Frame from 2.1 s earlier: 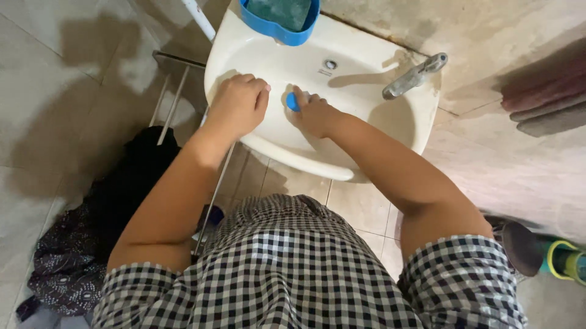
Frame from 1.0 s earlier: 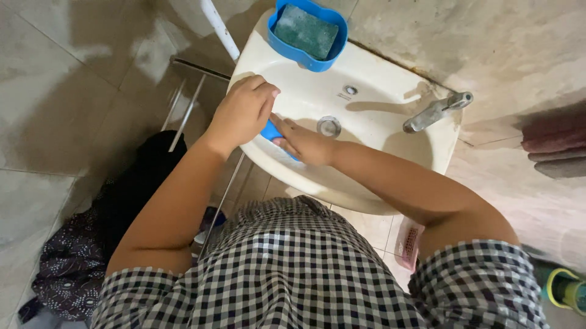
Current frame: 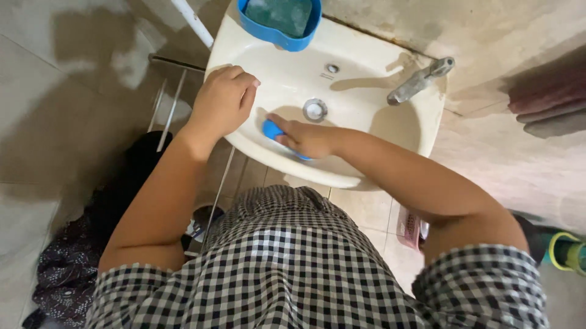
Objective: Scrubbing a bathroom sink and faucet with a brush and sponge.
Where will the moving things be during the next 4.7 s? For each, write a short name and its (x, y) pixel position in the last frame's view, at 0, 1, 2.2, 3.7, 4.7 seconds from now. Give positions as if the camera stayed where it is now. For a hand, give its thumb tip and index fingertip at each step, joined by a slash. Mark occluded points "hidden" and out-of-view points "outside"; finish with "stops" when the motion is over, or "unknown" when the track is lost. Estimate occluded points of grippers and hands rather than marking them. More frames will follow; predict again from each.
blue scrub brush: (282, 138) (343, 134) (305, 146) (334, 104) (318, 104)
left hand: (252, 87)/(254, 86) (287, 122)/(282, 127) (284, 120)/(278, 125) (267, 102)/(259, 108) (270, 103)/(261, 110)
right hand: (276, 137)/(268, 111) (341, 139)/(341, 118) (303, 152)/(304, 130) (341, 115)/(343, 109) (326, 114)/(320, 98)

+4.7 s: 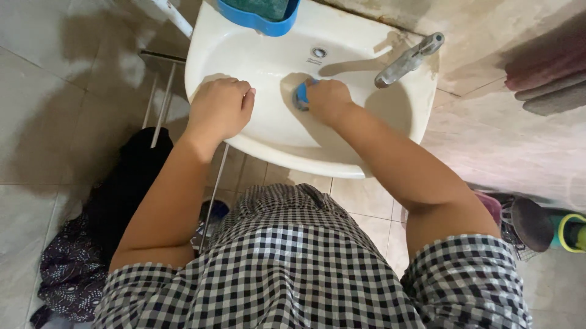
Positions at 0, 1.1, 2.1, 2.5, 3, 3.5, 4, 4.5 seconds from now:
blue scrub brush: (307, 92) (312, 86) (310, 89) (305, 105) (315, 93) (300, 93) (305, 100) (309, 99)
left hand: (252, 91)/(244, 99) (254, 91)/(245, 101) (272, 93)/(266, 96) (270, 101)/(271, 101) (273, 104)/(275, 105) (266, 105)/(279, 95) stops
right hand: (316, 102)/(309, 86) (316, 103)/(313, 83) (318, 105)/(318, 92) (306, 115)/(303, 90) (314, 107)/(307, 83) (308, 102)/(303, 84) (304, 109)/(300, 90) (314, 113)/(311, 83)

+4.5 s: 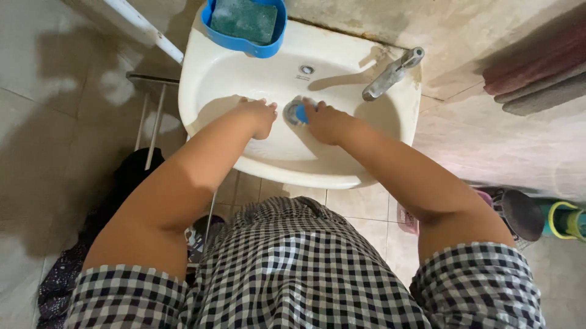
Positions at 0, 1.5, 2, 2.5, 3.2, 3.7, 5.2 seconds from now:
blue scrub brush: (304, 113) (311, 128) (291, 116) (284, 104) (293, 103) (289, 100) (310, 60)
left hand: (260, 123)/(275, 111) (300, 134)/(327, 118) (285, 131)/(299, 102) (268, 116)/(283, 89) (282, 116)/(295, 89) (278, 105)/(292, 87) (299, 76)/(321, 38)
right hand: (310, 127)/(305, 98) (343, 122)/(332, 111) (338, 121)/(325, 111) (339, 122)/(325, 109) (335, 122)/(327, 111) (330, 120)/(319, 113) (345, 94)/(339, 58)

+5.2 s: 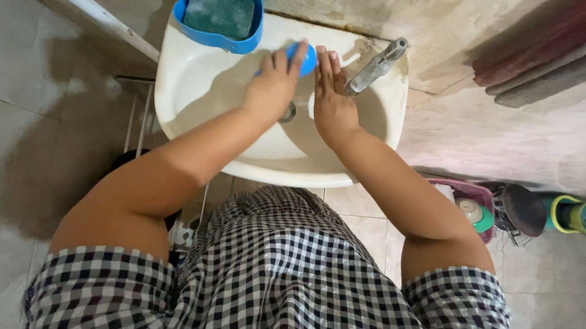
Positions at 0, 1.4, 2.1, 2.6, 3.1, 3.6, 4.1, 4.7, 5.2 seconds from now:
blue scrub brush: (291, 61) (273, 79) (270, 74) (282, 71) (276, 115) (285, 116) (278, 115) (267, 107) (263, 102)
left hand: (281, 78)/(301, 39) (266, 90)/(305, 75) (263, 85)/(301, 72) (270, 81)/(307, 57) (260, 126)/(279, 98) (272, 123)/(291, 102) (267, 124)/(282, 107) (258, 113)/(271, 93) (254, 108)/(267, 88)
right hand: (329, 95)/(321, 58) (319, 116)/(312, 91) (322, 120)/(308, 105) (321, 120)/(308, 103) (320, 121)/(308, 106) (321, 123)/(308, 106) (320, 122)/(309, 107) stops

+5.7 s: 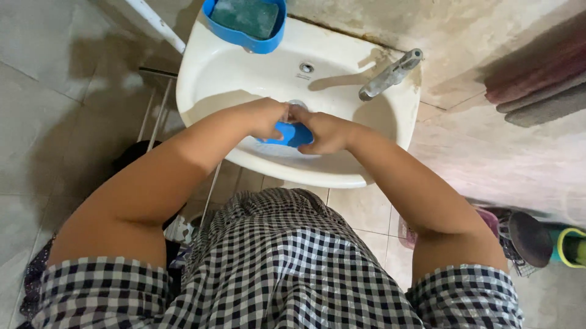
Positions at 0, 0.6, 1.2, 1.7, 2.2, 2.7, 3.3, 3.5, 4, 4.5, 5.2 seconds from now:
blue scrub brush: (287, 134) (297, 127) (292, 12) (279, 21) (276, 24) (272, 31) (275, 28) (311, 23) (329, 73) (350, 81) (398, 102)
green sponge: (244, 16) (244, 16) (238, 7) (245, 3) (244, 3) (242, 5) (236, 11) (233, 16) (237, 35) (237, 35) hidden
left hand: (277, 139)/(285, 122) (258, 53)/(257, 10) (262, 57)/(262, 32) (265, 58)/(256, 36) (268, 63)/(255, 44) (266, 62)/(250, 2) (267, 62)/(253, 12) (265, 71)/(263, 21) (282, 119)/(294, 100) (293, 111)/(315, 90) (365, 134)/(362, 127)
right hand: (301, 151)/(286, 107) (305, 146)/(289, 104) (292, 32)/outside (284, 36)/(277, 13) (282, 40)/(282, 24) (272, 46)/(270, 26) (277, 43)/(274, 21) (305, 39)/(306, 12) (322, 84)/(329, 56) (339, 94)/(349, 61) (395, 121)/(395, 97)

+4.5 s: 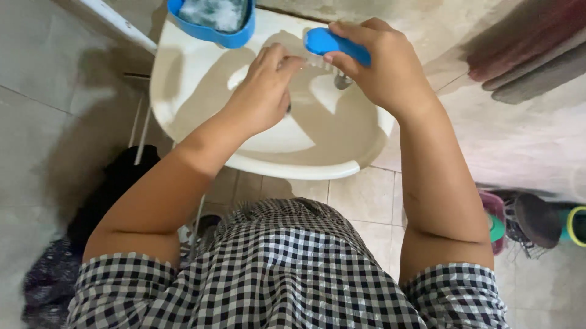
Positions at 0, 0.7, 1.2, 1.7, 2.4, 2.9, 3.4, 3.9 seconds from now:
blue scrub brush: (337, 47) (392, 68) (391, 73) (382, 62) (386, 79) (397, 83) (403, 49) (405, 46)
left hand: (282, 88)/(302, 62) (360, 107)/(356, 101) (367, 117)/(362, 116) (373, 116)/(367, 117) (374, 115)/(370, 114) (375, 113)/(368, 113) (383, 95)/(381, 80) (380, 105)/(384, 87)
right hand: (327, 61)/(334, 25) (390, 89)/(388, 64) (390, 95)/(383, 76) (382, 77)/(375, 59) (387, 96)/(381, 68) (397, 95)/(398, 64) (400, 68)/(410, 33) (396, 59)/(411, 35)

